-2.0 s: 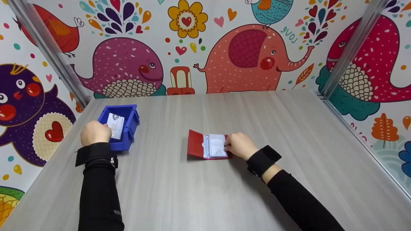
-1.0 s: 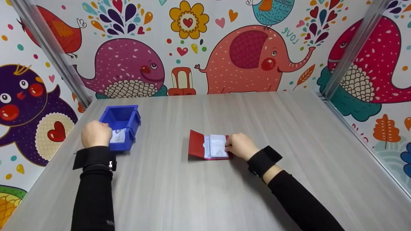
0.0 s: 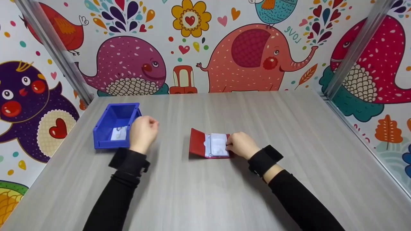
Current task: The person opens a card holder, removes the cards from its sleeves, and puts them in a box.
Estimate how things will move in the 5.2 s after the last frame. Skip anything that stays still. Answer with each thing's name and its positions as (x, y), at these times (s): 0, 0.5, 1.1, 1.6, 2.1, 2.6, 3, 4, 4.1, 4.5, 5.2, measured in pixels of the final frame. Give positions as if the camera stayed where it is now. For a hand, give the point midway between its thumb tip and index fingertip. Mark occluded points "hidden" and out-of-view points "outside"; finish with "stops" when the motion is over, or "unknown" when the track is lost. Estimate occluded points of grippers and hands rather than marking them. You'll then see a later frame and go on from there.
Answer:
left hand: (156, 126) (183, 134) (194, 146) (192, 150) stops
right hand: (226, 151) (227, 151) (227, 151) (227, 151) (226, 151) (226, 148) (225, 138) (225, 141) stops

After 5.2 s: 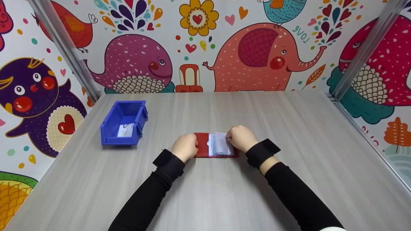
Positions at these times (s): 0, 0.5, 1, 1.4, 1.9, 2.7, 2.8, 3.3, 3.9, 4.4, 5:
right hand: (229, 142) (225, 142) (222, 144) (220, 145) (218, 145) (215, 147) (215, 148) stops

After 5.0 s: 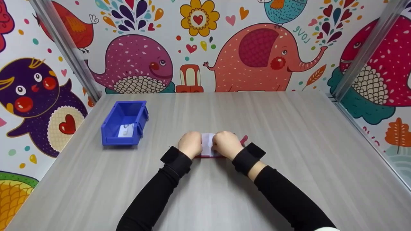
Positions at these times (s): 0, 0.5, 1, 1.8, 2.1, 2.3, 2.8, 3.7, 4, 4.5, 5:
left hand: (198, 149) (198, 148) (198, 148) (197, 149) (198, 149) (198, 148) (198, 148) (205, 146) (213, 145) stops
right hand: (215, 151) (216, 147) (231, 139) (232, 142) stops

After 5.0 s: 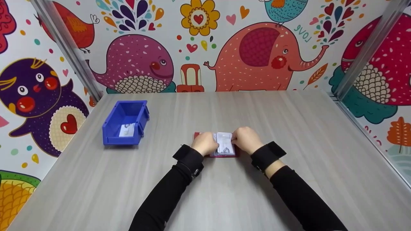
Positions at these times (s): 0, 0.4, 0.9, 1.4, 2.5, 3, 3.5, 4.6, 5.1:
white printed card: (224, 143) (224, 143) (224, 143) (224, 143) (217, 143) (212, 141) (198, 131) (150, 113) (133, 114)
left hand: (214, 148) (216, 146) (216, 147) (216, 147) (207, 147) (200, 143) (185, 136) (138, 121) (124, 120)

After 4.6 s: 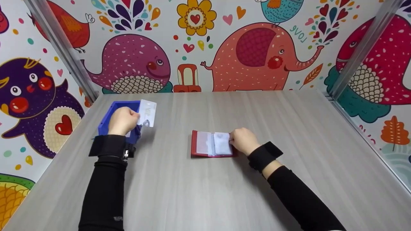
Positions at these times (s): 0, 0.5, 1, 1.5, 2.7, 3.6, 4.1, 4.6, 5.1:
white printed card: (147, 114) (130, 114) (121, 119) (125, 122) (124, 131) stops
left hand: (135, 121) (120, 120) (109, 124) (113, 125) (120, 122) (163, 121) (184, 127) (198, 138) (196, 146)

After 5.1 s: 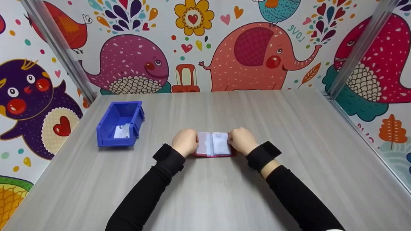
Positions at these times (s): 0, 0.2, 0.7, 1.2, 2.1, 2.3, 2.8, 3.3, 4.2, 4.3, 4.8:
right hand: (230, 145) (230, 145) (230, 145) (228, 140) (228, 138) (228, 139) (228, 139) (226, 141) (223, 143) (222, 144) (216, 145)

